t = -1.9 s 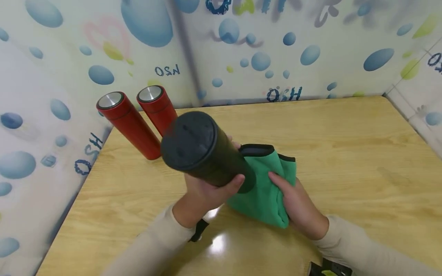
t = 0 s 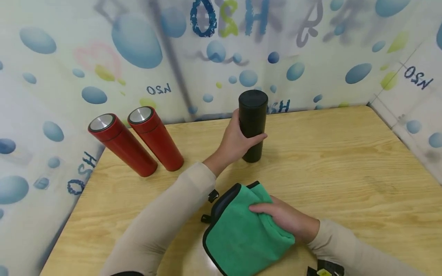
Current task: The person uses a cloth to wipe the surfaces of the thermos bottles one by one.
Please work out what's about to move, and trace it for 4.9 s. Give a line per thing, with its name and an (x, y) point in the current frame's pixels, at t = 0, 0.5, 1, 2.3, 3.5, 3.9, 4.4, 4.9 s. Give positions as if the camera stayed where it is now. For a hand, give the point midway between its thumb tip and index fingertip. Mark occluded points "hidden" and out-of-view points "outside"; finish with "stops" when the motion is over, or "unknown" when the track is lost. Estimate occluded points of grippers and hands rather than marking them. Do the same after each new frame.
red thermos bottle with silver top: (157, 140) (157, 140) (157, 140) (160, 146) (230, 187) (238, 190) (237, 189) (235, 188)
green cloth with black trim: (247, 229) (246, 231) (245, 228) (248, 210) (275, 192) (277, 195) (274, 197) (273, 195)
left hand: (253, 120) (214, 135) (150, 149) (160, 138) (233, 178) (241, 182) stops
right hand: (240, 207) (243, 204) (243, 203) (251, 188) (271, 190) (266, 203) (256, 192) (255, 191)

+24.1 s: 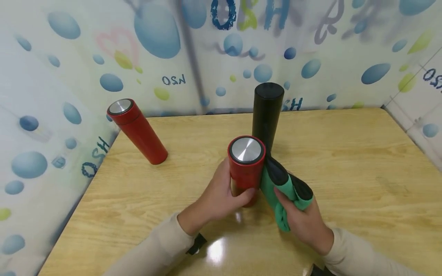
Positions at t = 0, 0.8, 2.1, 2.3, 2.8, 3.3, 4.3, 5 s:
green cloth with black trim: (283, 188) (283, 187) (285, 189) (283, 188) (280, 188) (279, 189) (283, 187) (273, 192)
right hand: (270, 179) (271, 177) (273, 177) (271, 178) (268, 178) (268, 178) (269, 180) (261, 187)

